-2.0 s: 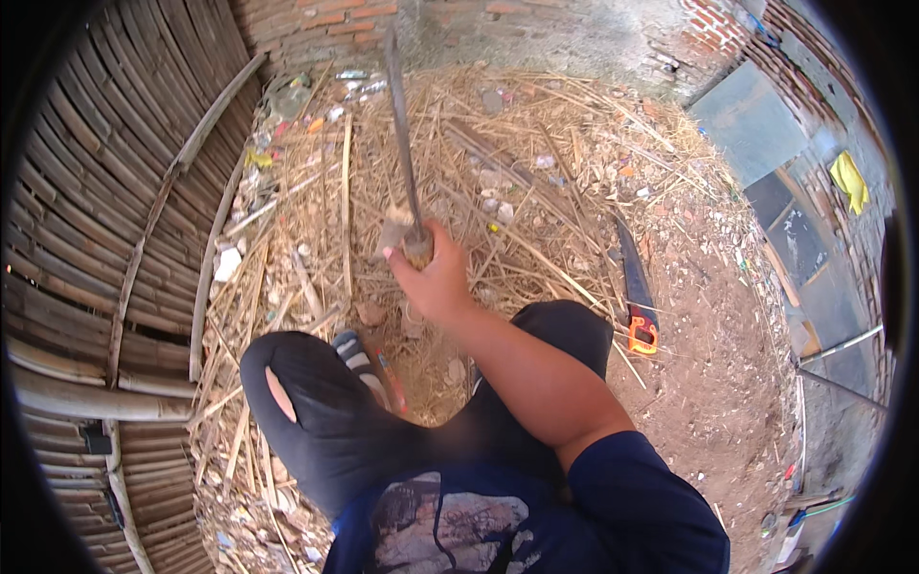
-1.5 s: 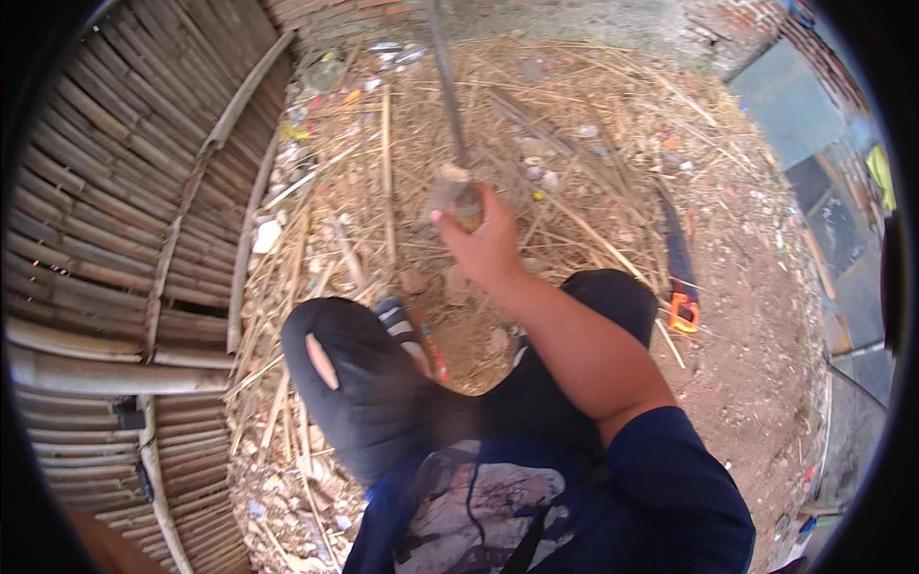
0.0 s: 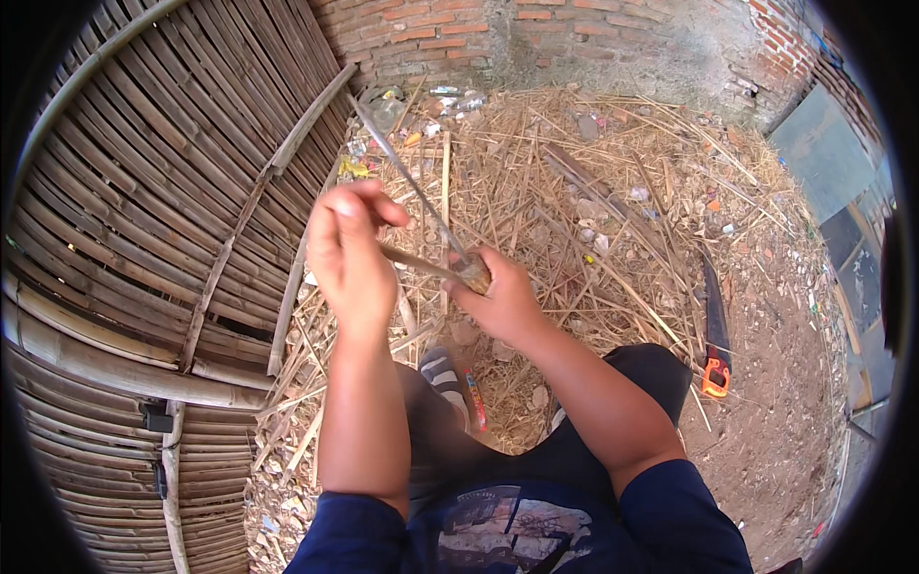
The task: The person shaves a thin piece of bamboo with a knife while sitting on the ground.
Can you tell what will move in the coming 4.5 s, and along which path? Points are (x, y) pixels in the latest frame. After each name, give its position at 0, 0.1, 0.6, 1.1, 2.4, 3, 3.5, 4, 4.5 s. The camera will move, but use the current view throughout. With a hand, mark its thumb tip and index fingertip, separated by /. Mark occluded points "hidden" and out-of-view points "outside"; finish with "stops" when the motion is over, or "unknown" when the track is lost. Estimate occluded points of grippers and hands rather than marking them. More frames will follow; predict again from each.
long knife with wooden handle: (428, 205) (445, 226) (438, 283) (444, 284) (411, 103) (330, 201) (317, 235) (349, 197) (379, 161)
thin bamboo strip: (402, 258) (390, 248) (340, 255) (339, 258) (380, 300) (465, 335) (452, 335) (437, 332) (350, 311)
left hand: (353, 197)/(380, 186) (288, 195)/(332, 179) (211, 245)/(269, 253) (216, 251)/(268, 266) (424, 362)/(384, 320) (495, 408)/(467, 370) (479, 414)/(481, 373) (465, 416)/(471, 370) (351, 402)/(395, 338)
right hand: (452, 287)/(466, 264) (457, 300)/(474, 284) (456, 331)/(466, 316) (463, 332)/(469, 316) (438, 226)/(470, 174) (426, 273)/(416, 179) (426, 277)/(392, 194) (432, 256)/(403, 176) (454, 242)/(449, 162)

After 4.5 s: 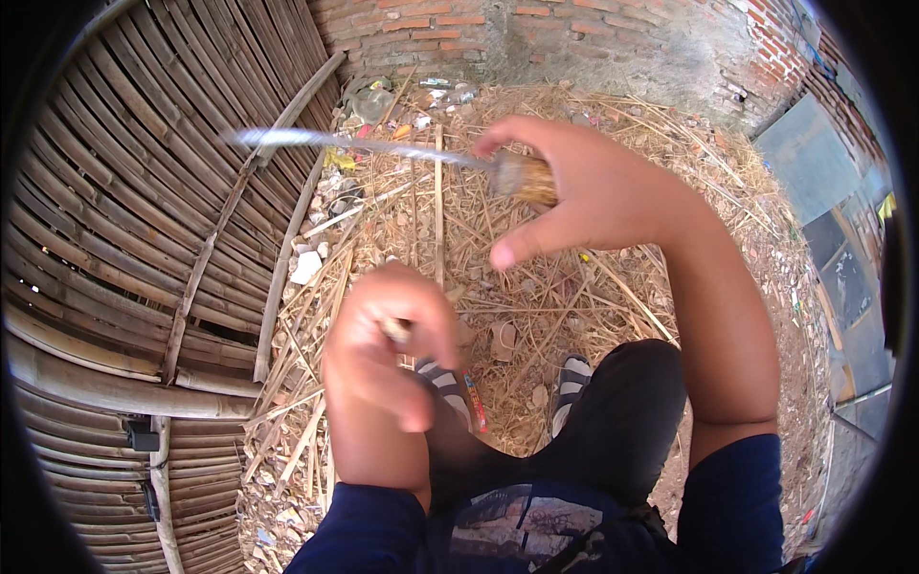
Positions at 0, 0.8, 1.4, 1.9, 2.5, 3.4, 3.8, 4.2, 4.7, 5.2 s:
long knife with wooden handle: (416, 152) (461, 258) (422, 277) (422, 265) (424, 254) (444, 275) (438, 287) (435, 297) (428, 296) (429, 303)
thin bamboo strip: (396, 331) (383, 276) (381, 284) (380, 282) (383, 278) (377, 276) stops
left hand: (412, 440)/(448, 359) (199, 276)/(282, 256) (220, 266)/(278, 291) (236, 248)/(282, 285) (253, 239)/(294, 277) (236, 236)/(286, 271) (211, 231)/(261, 254) (203, 249)/(266, 245) (212, 232)/(256, 232) (217, 230)/(258, 246)
right hand: (505, 248)/(492, 159) (476, 308)/(485, 294) (454, 336)/(460, 315) (460, 333)/(464, 307) (455, 339)/(459, 317) (462, 333)/(469, 318) (466, 336)/(473, 319) (457, 343)/(465, 323) (456, 344)/(464, 325) (459, 352)/(464, 333)

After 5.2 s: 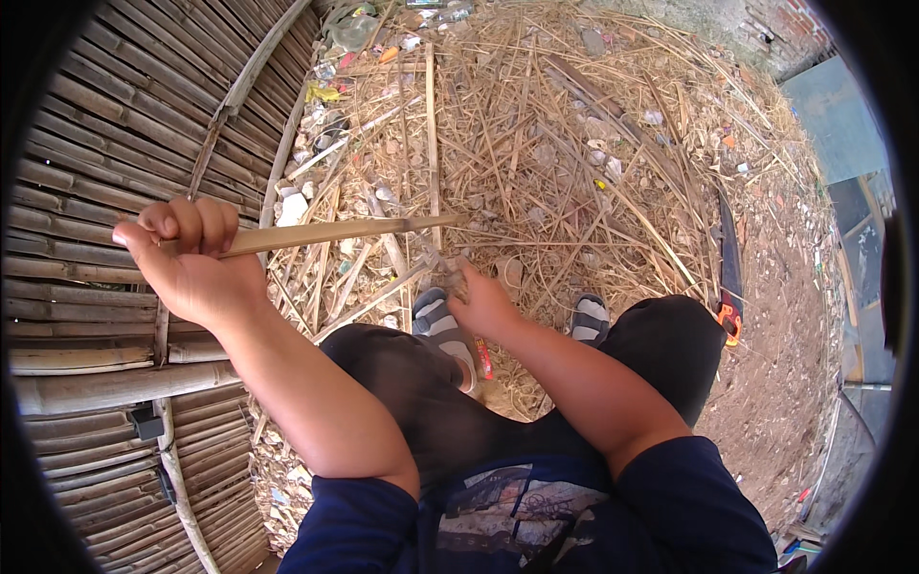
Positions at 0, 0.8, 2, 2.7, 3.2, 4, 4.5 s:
long knife with wooden handle: (418, 243) (399, 231) (425, 251) (433, 243) (428, 241) (414, 224) (441, 232)
thin bamboo strip: (313, 232) (308, 232) (311, 234) (310, 234) (319, 237) (335, 248) (325, 243)
left hand: (120, 228)/(170, 228) (131, 219)/(157, 196) (152, 225)/(152, 184) (148, 221)/(149, 183) (159, 240)/(167, 202) (193, 283)/(185, 261) (176, 265)/(171, 237)
right hand: (454, 298)/(460, 275) (441, 299)/(447, 274) (437, 306)/(445, 280) (455, 291)/(462, 272) (452, 292)/(458, 274) (446, 287)/(449, 267) (458, 286)/(467, 265)

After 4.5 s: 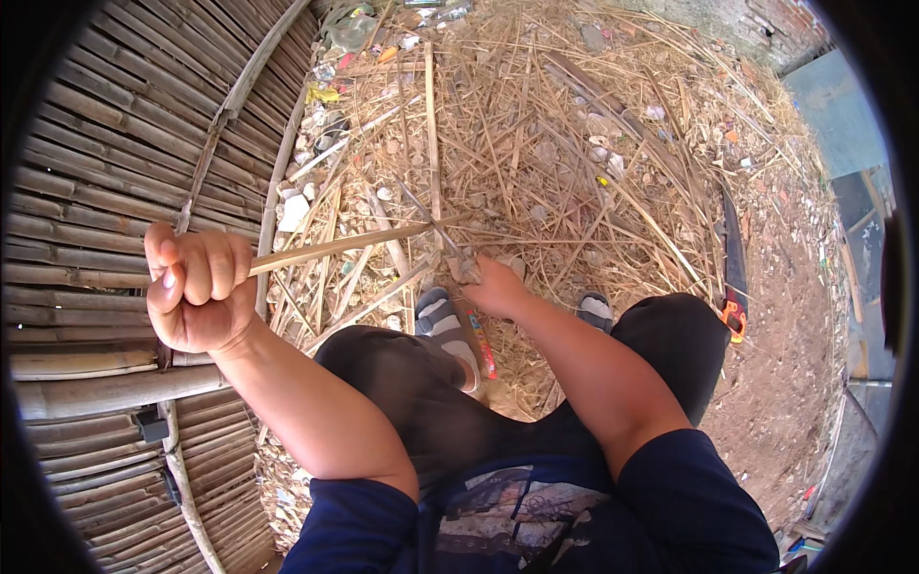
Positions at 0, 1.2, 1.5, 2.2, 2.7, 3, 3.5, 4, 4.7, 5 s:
long knife with wooden handle: (441, 232) (383, 233) (427, 240) (393, 244) (381, 243) (429, 240) (433, 240) (474, 247) (453, 234) (365, 225)
thin bamboo strip: (319, 250) (303, 238) (306, 238) (302, 245) (301, 244) (304, 241) (300, 242) (305, 238) stops
left hand: (173, 275)/(167, 249) (156, 218)/(150, 193) (152, 221)/(149, 197) (151, 245)/(147, 221) (154, 240)/(148, 216) (153, 233)/(148, 209) (152, 232)/(151, 209) (160, 220)/(156, 194) (161, 252)/(157, 222) (170, 252)/(168, 220)
right hand: (458, 286)/(467, 265) (425, 299)/(433, 274) (451, 293)/(459, 274) (429, 304)/(433, 278) (425, 303)/(429, 278) (460, 295)/(465, 275) (463, 294)/(470, 274) (481, 296)/(488, 281) (468, 286)/(477, 271) (420, 293)/(423, 269)

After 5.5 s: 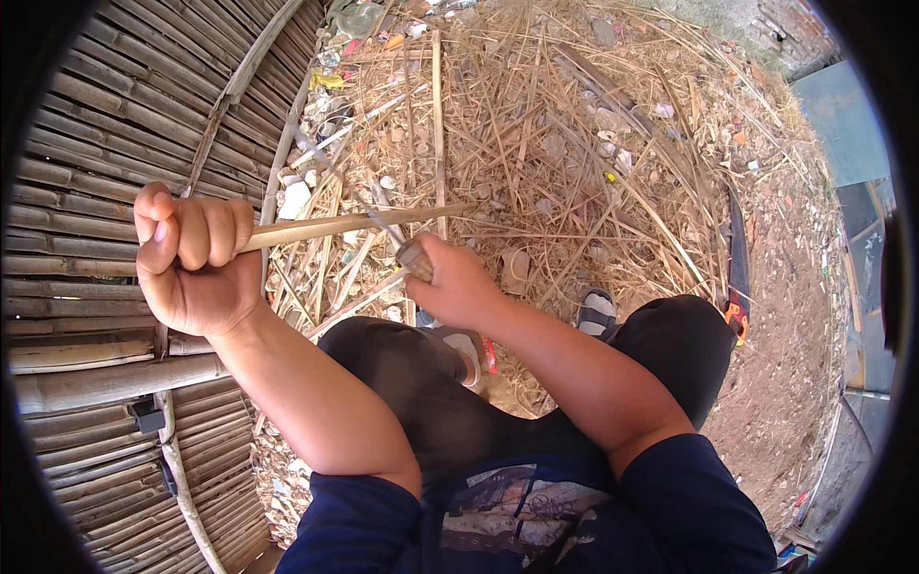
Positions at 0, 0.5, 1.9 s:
long knife with wooden handle: (373, 215) (414, 216) (481, 130)
thin bamboo strip: (310, 228) (309, 224) (295, 244)
left hand: (163, 233)/(159, 201) (155, 226)/(149, 194) (127, 237)/(121, 207)
right hand: (416, 285)/(422, 261) (443, 281)/(448, 261) (509, 215)/(514, 203)

